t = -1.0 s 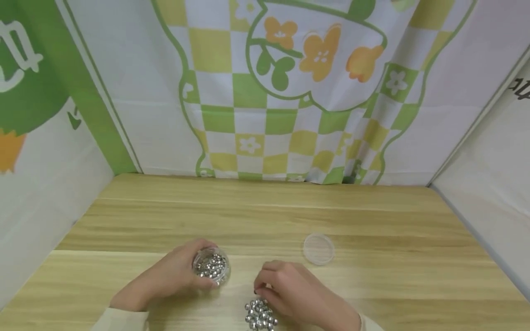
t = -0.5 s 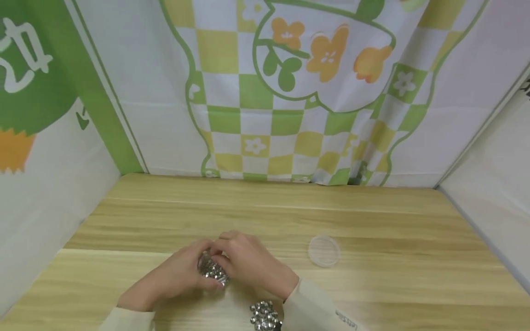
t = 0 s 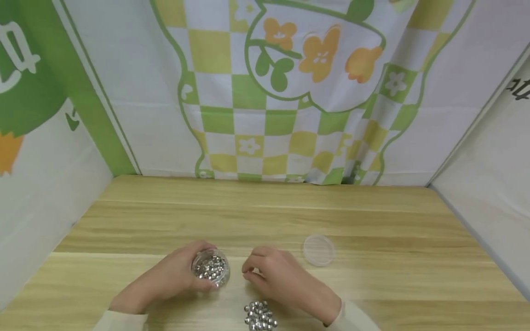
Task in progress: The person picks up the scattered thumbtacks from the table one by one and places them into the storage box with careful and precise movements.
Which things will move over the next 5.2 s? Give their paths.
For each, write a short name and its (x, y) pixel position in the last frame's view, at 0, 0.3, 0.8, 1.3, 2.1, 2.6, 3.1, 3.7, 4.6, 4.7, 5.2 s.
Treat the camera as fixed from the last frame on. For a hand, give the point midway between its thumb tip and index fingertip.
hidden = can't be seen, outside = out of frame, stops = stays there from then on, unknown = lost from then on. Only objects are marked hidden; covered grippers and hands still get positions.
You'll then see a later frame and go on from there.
silver thumbtack: hidden hidden (272, 319) (214, 260) hidden hidden hidden hidden hidden hidden hidden
silver thumbtack: hidden hidden hidden hidden hidden (271, 323) (246, 299) (203, 257) hidden hidden hidden
right hand: (238, 272) (263, 305) (264, 314) (210, 261) (236, 282) (266, 319) (240, 295) (200, 256) (258, 321) (259, 326) (255, 311)

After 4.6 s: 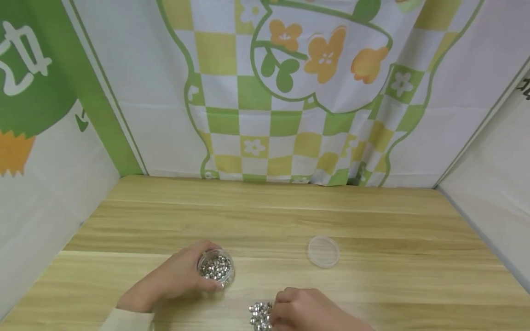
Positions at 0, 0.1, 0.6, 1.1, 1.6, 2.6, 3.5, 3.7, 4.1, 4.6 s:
silver thumbtack: hidden hidden (268, 317) (219, 261) hidden hidden hidden hidden hidden hidden
right hand: (263, 322) (264, 326) (260, 312) (215, 260) (241, 285) (252, 314) (224, 268) (245, 293) outside (254, 307)

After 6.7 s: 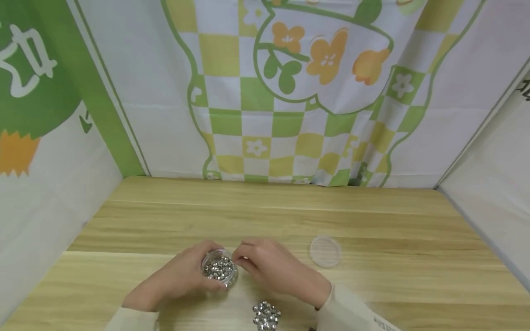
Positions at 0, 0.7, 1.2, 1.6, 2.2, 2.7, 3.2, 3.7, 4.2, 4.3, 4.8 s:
silver thumbtack: hidden hidden hidden (277, 315) (278, 311) (256, 274) (216, 255) hidden hidden hidden hidden
right hand: (229, 260) (231, 262) (267, 306) (271, 312) (273, 307) (250, 273) (217, 252) (259, 292) (281, 311) stops

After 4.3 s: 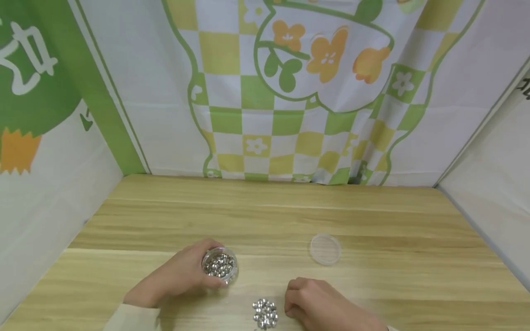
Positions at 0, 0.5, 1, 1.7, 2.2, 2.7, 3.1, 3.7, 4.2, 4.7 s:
silver thumbtack: (288, 314) (286, 313) (286, 314) (229, 260) hidden hidden hidden hidden hidden hidden
silver thumbtack: hidden hidden hidden hidden hidden hidden (272, 306) (261, 293) (222, 258) hidden
right hand: (281, 308) (278, 309) (278, 309) (225, 260) (231, 258) unknown

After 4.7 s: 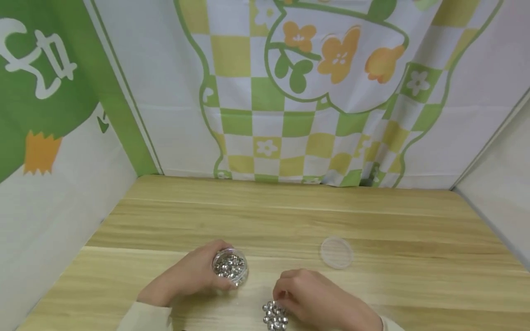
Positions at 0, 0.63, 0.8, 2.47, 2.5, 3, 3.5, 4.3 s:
silver thumbtack: hidden hidden hidden hidden hidden (247, 264) (232, 258) hidden

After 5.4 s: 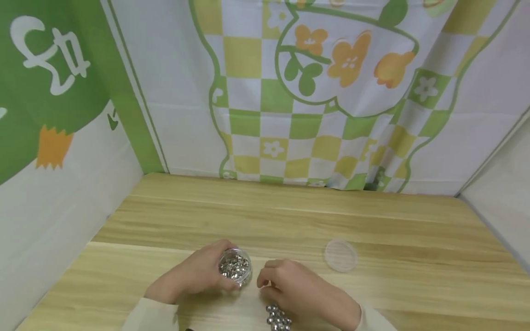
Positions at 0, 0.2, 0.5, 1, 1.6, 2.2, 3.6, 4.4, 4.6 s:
silver thumbtack: hidden hidden (274, 309) (265, 295) (229, 258) hidden hidden hidden hidden
silver thumbtack: hidden hidden hidden hidden hidden hidden hidden (280, 315) (267, 284)
right hand: (253, 287) (263, 305) (269, 310) (258, 291) (226, 258) (269, 300) unknown

